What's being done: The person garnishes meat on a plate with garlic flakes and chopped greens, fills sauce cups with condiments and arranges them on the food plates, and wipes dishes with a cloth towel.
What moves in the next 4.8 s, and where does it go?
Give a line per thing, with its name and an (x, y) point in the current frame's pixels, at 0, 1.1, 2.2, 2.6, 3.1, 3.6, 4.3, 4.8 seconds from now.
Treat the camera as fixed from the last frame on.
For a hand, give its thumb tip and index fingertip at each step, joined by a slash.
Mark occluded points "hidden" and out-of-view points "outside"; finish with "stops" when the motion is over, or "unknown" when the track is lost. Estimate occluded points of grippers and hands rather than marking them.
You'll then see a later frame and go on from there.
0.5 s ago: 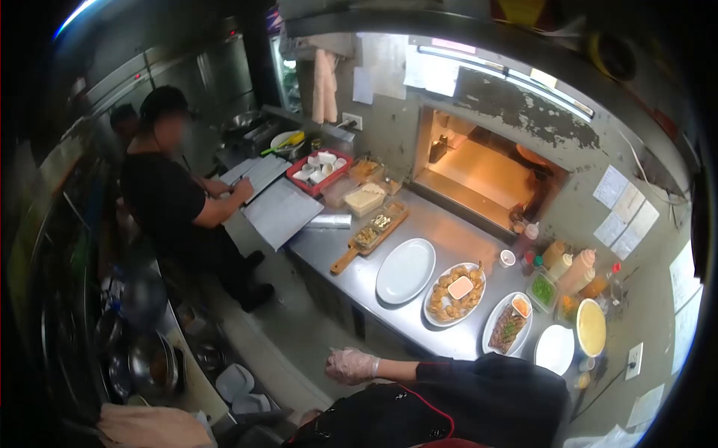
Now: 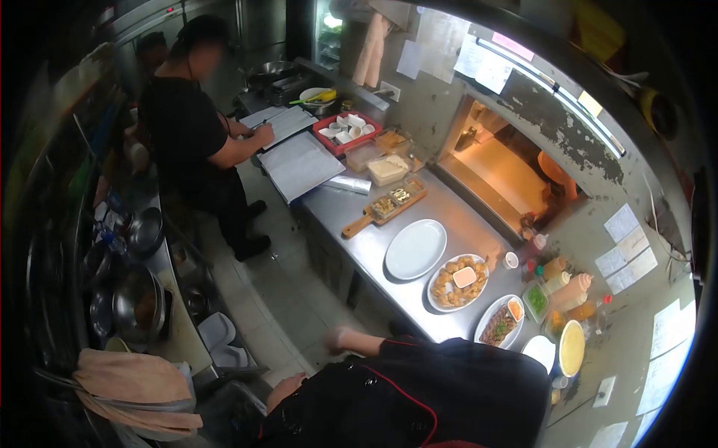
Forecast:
left hand: (306, 383)/(301, 374) (332, 347)/(329, 344) (264, 383)/(261, 373) (260, 383)/(258, 378) (281, 305)/(279, 295) (365, 278)/(366, 275) (234, 305)/(196, 287) (289, 239)/(253, 195)
right hand: (332, 351)/(331, 344) (361, 336)/(361, 331) (237, 366)/(238, 359) (222, 348)/(223, 343) (351, 289)/(357, 286) (360, 286)/(363, 280) (242, 300)/(225, 289) (313, 225)/(323, 219)

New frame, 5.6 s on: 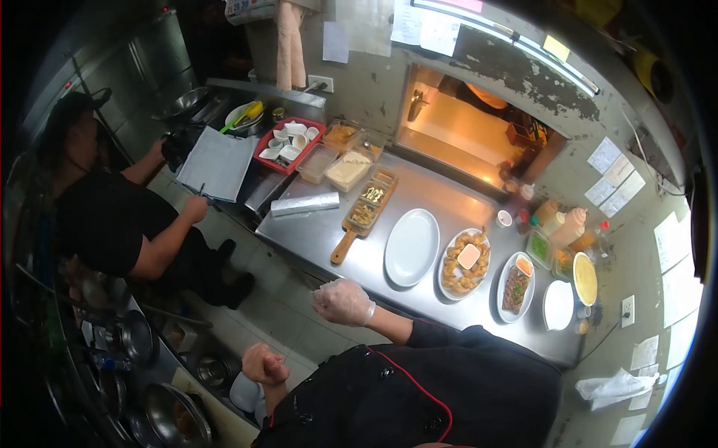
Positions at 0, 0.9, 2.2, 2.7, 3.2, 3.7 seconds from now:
left hand: (270, 355)/(275, 359) (267, 373)/(275, 374) (295, 345)/(297, 352) (290, 335)/(292, 344) (286, 308)/(287, 317) (294, 339)/(295, 343)
right hand: (317, 303)/(327, 303) (323, 330)/(326, 329) (330, 322)/(337, 319) (337, 292)/(344, 293) (438, 126)/(441, 121) (460, 33)/(465, 41)

